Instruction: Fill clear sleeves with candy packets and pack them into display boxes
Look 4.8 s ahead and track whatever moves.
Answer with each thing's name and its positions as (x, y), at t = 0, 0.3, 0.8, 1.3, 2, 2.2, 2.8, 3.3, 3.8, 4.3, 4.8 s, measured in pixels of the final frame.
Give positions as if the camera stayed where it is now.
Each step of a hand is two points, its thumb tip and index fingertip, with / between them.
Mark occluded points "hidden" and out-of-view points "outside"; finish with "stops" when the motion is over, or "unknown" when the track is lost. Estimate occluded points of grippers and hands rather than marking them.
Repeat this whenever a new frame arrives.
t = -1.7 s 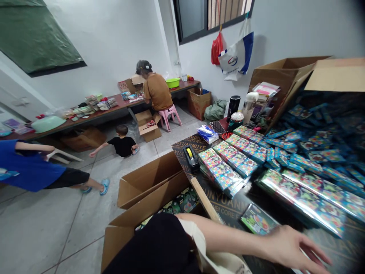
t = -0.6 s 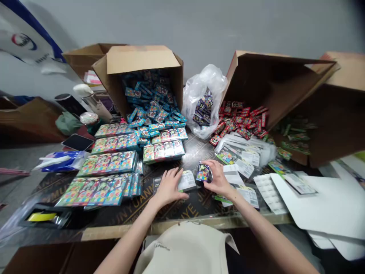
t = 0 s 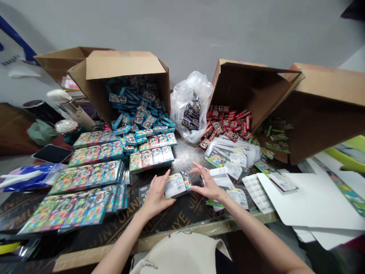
clear printed sleeve: (168, 187) (166, 191) (164, 191) (150, 199) (173, 192) (173, 186) (176, 187) (167, 189) (167, 193) (173, 192) (182, 202)
red candy packet: hidden hidden (190, 158) (181, 179) (190, 190) (188, 178) hidden hidden hidden hidden hidden
green candy packet: hidden hidden hidden hidden hidden hidden (268, 150) (201, 182) (188, 186) (190, 187) hidden
left hand: (173, 198)/(171, 172) (172, 201)/(172, 176) (182, 190)/(176, 170) (181, 179)/(190, 179) (171, 202)/(172, 174) (173, 194)/(169, 170) (173, 193)/(172, 178) (190, 180)/(190, 180) (179, 187)/(176, 181) (173, 204)/(171, 174) (169, 181)/(175, 181)
right hand: (190, 193)/(189, 167) (198, 150)/(199, 143) (197, 150)/(193, 148) (187, 197)/(188, 162) (191, 202)/(183, 175) (189, 190)/(190, 167) (271, 149)/(272, 142) (210, 179)/(200, 177) (191, 195)/(187, 173) (193, 199)/(189, 169) (185, 174)/(189, 164)

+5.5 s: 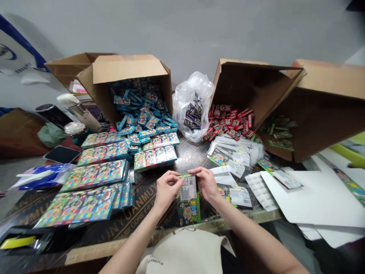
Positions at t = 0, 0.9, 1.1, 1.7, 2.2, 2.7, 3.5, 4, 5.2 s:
clear printed sleeve: (188, 198) (191, 200) (191, 199) (189, 199) (190, 199) (189, 200) (183, 201) (170, 186) (170, 186)
white label backing sheet: (224, 177) (224, 177) (224, 177) (224, 177) (224, 177) (224, 177) (218, 176) (207, 188) (201, 231)
left hand: (183, 180)/(181, 185) (186, 181)/(185, 184) (185, 182)/(186, 184) (183, 180)/(191, 178) (184, 180)/(188, 179) (185, 182)/(184, 184) (187, 188)/(187, 174) (202, 180)/(198, 172) (203, 201)/(201, 204)
right hand: (197, 174)/(193, 173) (196, 177)/(191, 179) (214, 169)/(210, 161) (221, 167)/(220, 168) (220, 164)/(220, 166) (184, 177)/(189, 178) (225, 168)/(222, 164) (226, 172)/(223, 172) (207, 202)/(206, 201)

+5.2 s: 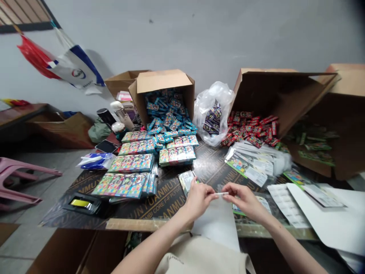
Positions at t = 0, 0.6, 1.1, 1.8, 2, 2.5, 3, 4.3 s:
white label backing sheet: (217, 221) (211, 217) (221, 216) (221, 217) (218, 212) (216, 212) (227, 212) (227, 210)
left hand: (220, 195)/(217, 198) (219, 197)/(216, 197) (214, 188)/(214, 192) (211, 191)/(212, 195) (211, 191)/(211, 195) (214, 193)/(215, 197) (214, 188)/(213, 194) (212, 187)/(211, 193)
right hand: (224, 196)/(223, 196) (221, 192)/(223, 196) (223, 192)/(218, 188) (219, 190)/(214, 191) (218, 185)/(214, 187) (218, 191)/(218, 193) (220, 187)/(215, 186) (226, 191)/(221, 189)

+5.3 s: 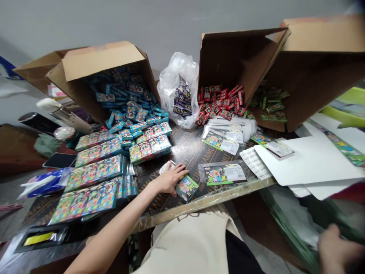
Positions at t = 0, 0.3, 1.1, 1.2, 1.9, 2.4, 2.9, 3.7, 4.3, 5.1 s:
clear printed sleeve: (181, 183) (191, 174) (187, 184) (188, 183) (188, 185) (187, 181) (145, 146) stops
sheet of white labels: (255, 163) (255, 163) (255, 163) (255, 163) (255, 163) (255, 163) (257, 153) (255, 154) (204, 161) (215, 164)
left hand: (177, 194)/(190, 172) (194, 187)/(193, 164) (181, 169)/(183, 168) (181, 168)/(183, 168) (186, 167)/(182, 169) (188, 176)/(185, 169) (164, 148)/(159, 135) (187, 166)/(187, 159) (201, 170)/(194, 157) (204, 164)/(200, 164)

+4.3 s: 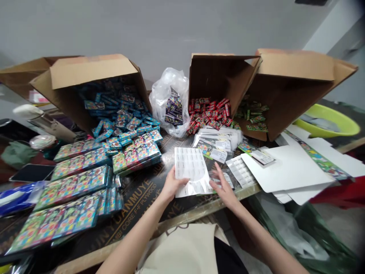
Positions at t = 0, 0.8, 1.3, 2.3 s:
sheet of white labels: (192, 171) (201, 175) (201, 190) (214, 175)
clear printed sleeve: (221, 181) (221, 181) (221, 181) (205, 145)
left hand: (191, 180)/(184, 167) (192, 174)/(189, 174) (189, 171)/(187, 172) (199, 159)/(197, 162)
right hand: (209, 185)/(214, 166) (213, 173)/(213, 175) (212, 166)/(212, 162) (212, 160)/(212, 161)

